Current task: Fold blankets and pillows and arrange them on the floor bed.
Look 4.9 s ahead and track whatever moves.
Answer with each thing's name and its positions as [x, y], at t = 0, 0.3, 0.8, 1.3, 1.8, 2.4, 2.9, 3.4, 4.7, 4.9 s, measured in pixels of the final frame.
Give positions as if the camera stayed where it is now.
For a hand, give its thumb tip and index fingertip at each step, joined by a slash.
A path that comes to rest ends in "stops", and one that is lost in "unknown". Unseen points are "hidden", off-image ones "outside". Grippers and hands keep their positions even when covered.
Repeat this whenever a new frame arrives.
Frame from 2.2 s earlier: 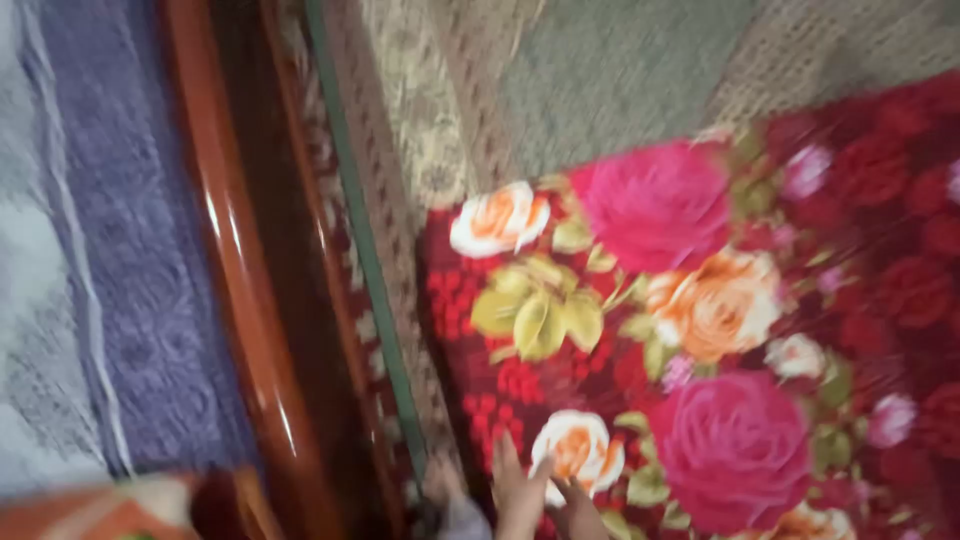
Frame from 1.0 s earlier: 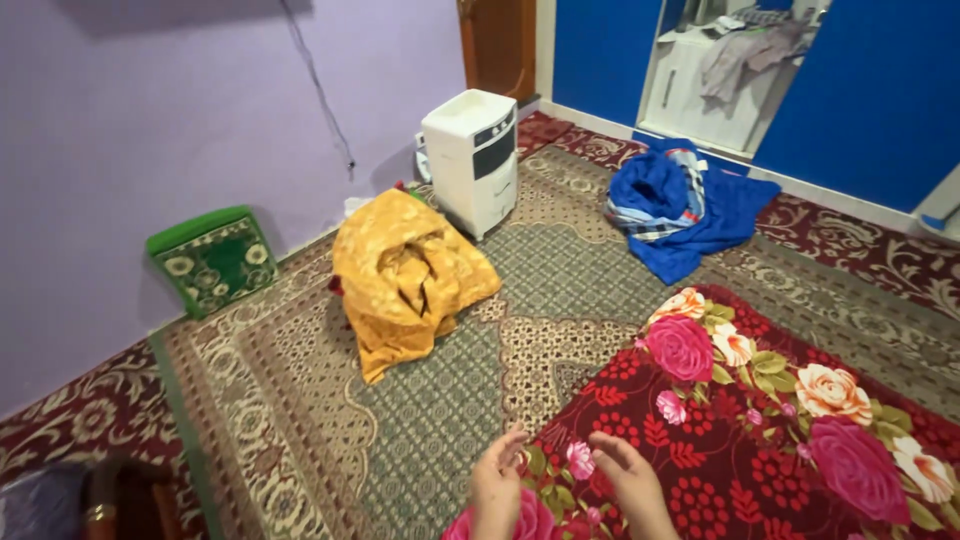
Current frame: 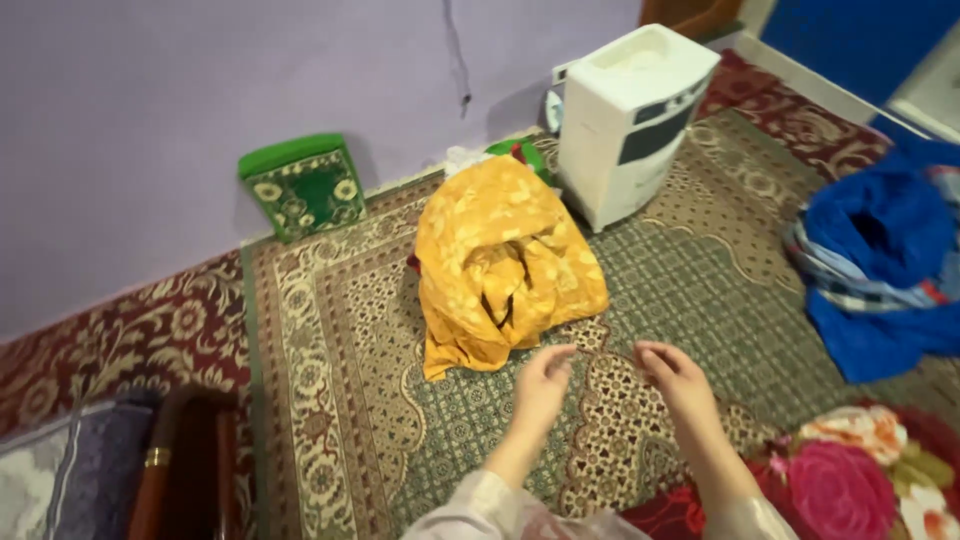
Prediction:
yellow floral blanket: [502, 262] [502, 262] [502, 262] [502, 262] [545, 283] [547, 309] [579, 318] [608, 325] stops
red floral pillow: hidden hidden hidden hidden hidden [477, 116] [477, 116] [510, 159] outside outside
left hand: [570, 369]/[576, 352] [503, 309]/[502, 296] [410, 250]/[413, 241] [405, 183]/[408, 174] [418, 162]/[422, 157] [425, 146]/[430, 145] [457, 172]/[464, 172] [476, 186]/[476, 180] [442, 3]/[462, 6] outside/[450, 0]
right hand: [648, 354]/[638, 347] [559, 272]/[552, 271] [464, 223]/[461, 221] [464, 154]/[462, 154] [467, 166]/[476, 159] [445, 168]/[452, 167] unknown

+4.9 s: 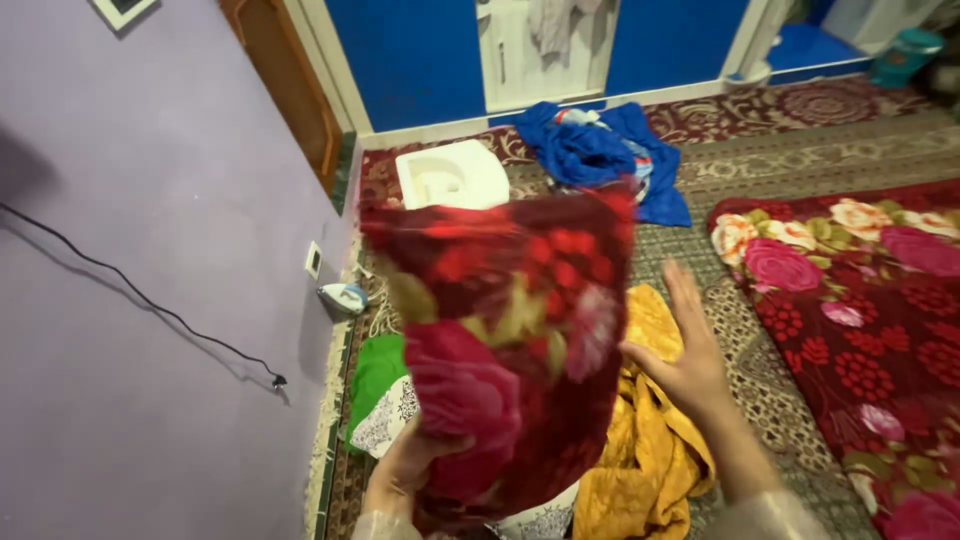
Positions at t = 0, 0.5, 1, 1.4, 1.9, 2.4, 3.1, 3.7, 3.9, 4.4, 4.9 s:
red floral pillow: [502, 353] outside outside outside outside outside outside outside outside outside outside
left hand: [463, 437]/[461, 392] [601, 526]/[623, 493] [820, 504]/[815, 478] outside outside outside outside outside outside outside outside
right hand: [625, 347]/[670, 273] outside outside outside outside unknown

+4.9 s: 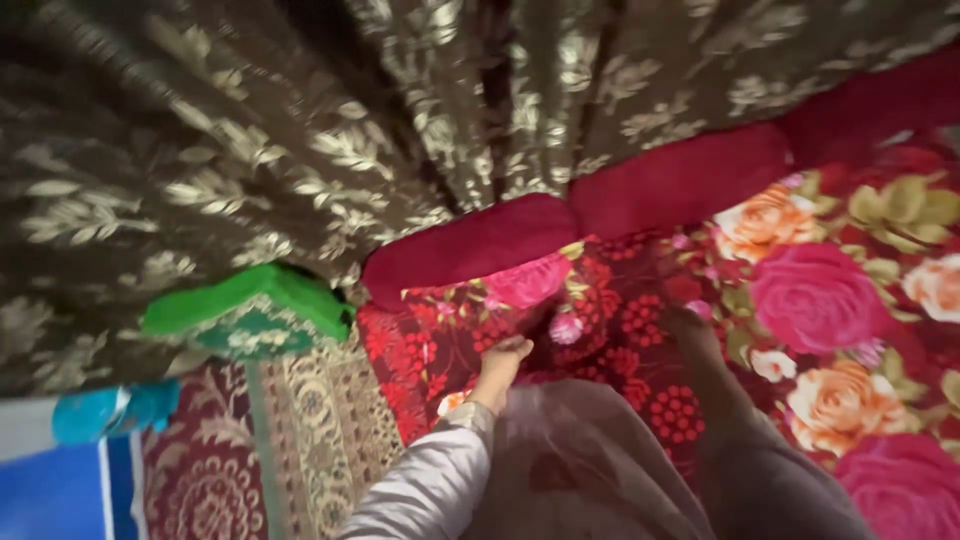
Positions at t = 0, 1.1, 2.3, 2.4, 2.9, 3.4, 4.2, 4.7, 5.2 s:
left hand: [530, 344]/[525, 339] outside unknown
right hand: [667, 321]/[665, 317] outside unknown

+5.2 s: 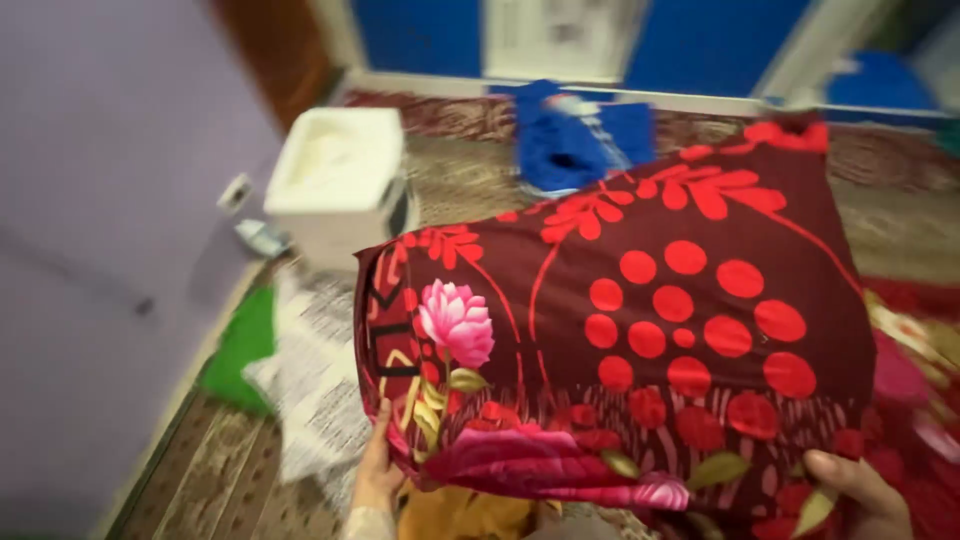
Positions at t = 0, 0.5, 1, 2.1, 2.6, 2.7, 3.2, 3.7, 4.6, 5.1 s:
red floral pillow: [622, 337] outside outside outside outside outside outside stops
left hand: [390, 402]/[413, 395] [761, 418]/[764, 407] outside outside outside outside outside outside outside outside
right hand: [823, 458]/[791, 418] outside outside outside outside outside outside outside outside outside

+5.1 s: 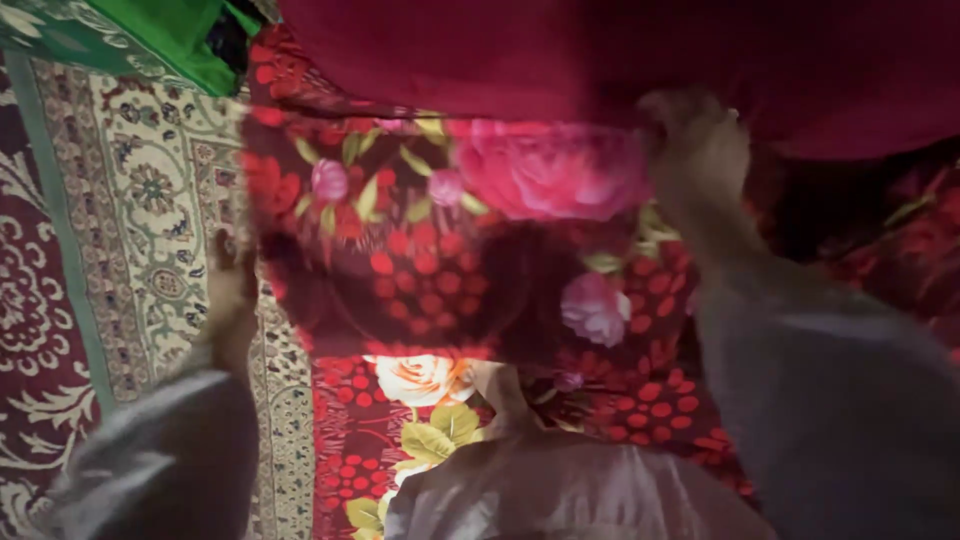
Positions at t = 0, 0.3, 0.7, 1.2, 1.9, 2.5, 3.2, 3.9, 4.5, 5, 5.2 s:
red floral pillow: [473, 240] [504, 215] [286, 80] [286, 80] [286, 80] [286, 80] [286, 80] hidden hidden hidden hidden
red floral pillow: [878, 247] [878, 247] [878, 247] [933, 274] [780, 252] [834, 243] [917, 376] [917, 376] hidden hidden hidden
left hand: [246, 235]/[227, 231] [422, 227]/[364, 184] [668, 300]/[658, 246] [850, 226]/[779, 167] [589, 212]/[574, 213] [656, 269]/[691, 211] [815, 497]/[813, 459] outside outside outside outside
right hand: [643, 137]/[651, 120] [648, 235]/[673, 225] [689, 284]/[692, 276] [945, 375]/[906, 364] [814, 332]/[800, 330] [880, 355]/[952, 318] outside outside outside outside outside

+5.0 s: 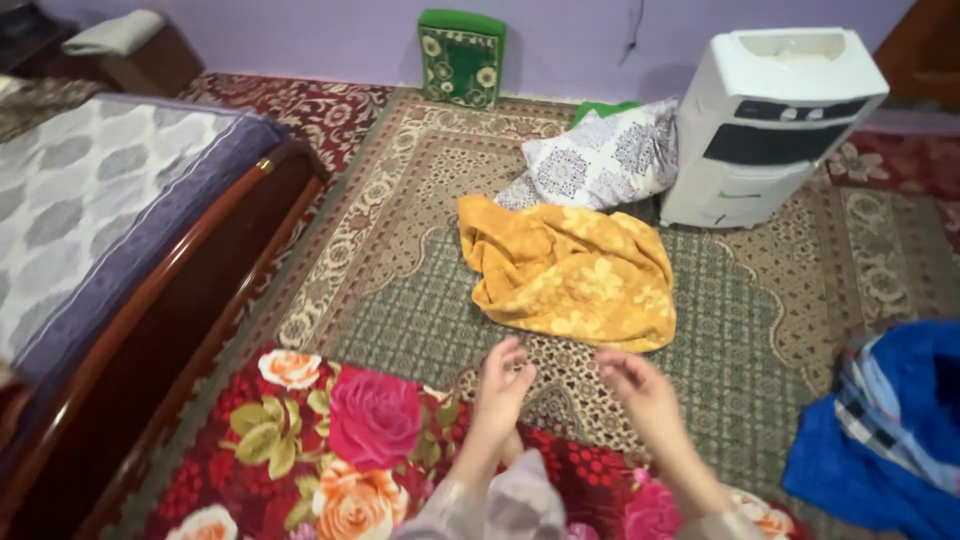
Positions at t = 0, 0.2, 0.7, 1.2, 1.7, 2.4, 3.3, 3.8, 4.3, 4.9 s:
white patterned pillow: [605, 154] [605, 154] [605, 154] [605, 154] [605, 154] [605, 154] [608, 170] [510, 105] [476, 135] [375, 70]
left hand: [530, 370]/[513, 341] [512, 298]/[503, 279] [418, 196]/[413, 188] [356, 105]/[358, 103] [424, 44]/[430, 46] [521, 75]/[526, 80] [580, 160]/[581, 167] [503, 104]/[503, 113] [456, 145]/[455, 152] [410, 66]/[423, 53]
right hand: [608, 369]/[600, 359] [619, 309]/[614, 300] [502, 171]/[501, 169] [421, 86]/[423, 82] [476, 77]/[483, 76] [535, 95]/[540, 100] [529, 136]/[532, 143] [473, 103]/[486, 107] [406, 118]/[410, 124] [351, 82]/[355, 79]

